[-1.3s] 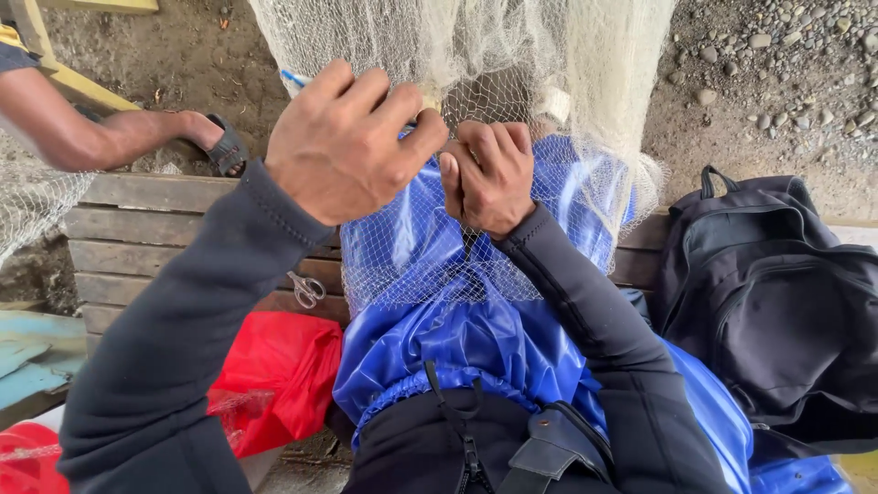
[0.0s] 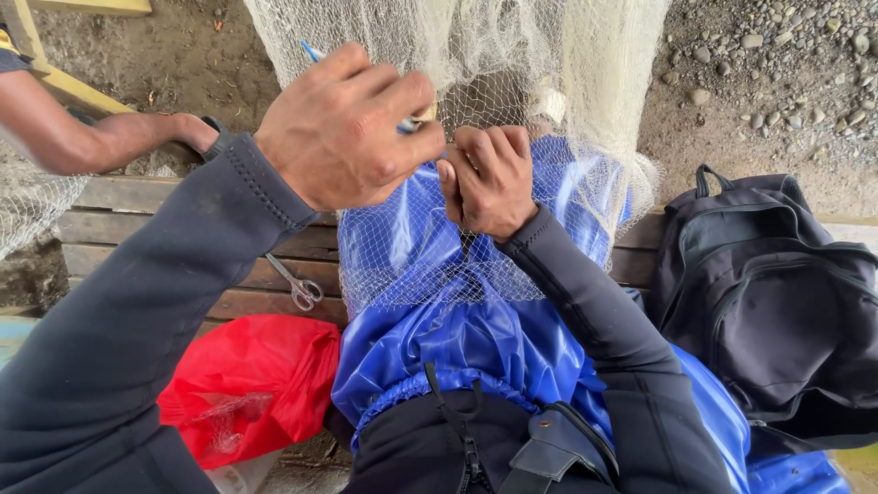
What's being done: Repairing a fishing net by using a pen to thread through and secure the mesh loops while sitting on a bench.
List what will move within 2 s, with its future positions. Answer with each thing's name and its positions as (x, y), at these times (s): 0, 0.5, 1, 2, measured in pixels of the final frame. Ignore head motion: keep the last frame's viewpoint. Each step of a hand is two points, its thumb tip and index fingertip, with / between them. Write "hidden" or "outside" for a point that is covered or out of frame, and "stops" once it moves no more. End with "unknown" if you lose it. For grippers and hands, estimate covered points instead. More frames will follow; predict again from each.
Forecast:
blue and white pen-like netting needle: (359, 91) (361, 59) (390, 53) (349, 206)
left hand: (430, 128)/(414, 132) (441, 132)/(440, 139) (466, 131)/(442, 124) (317, 226)/(382, 176)

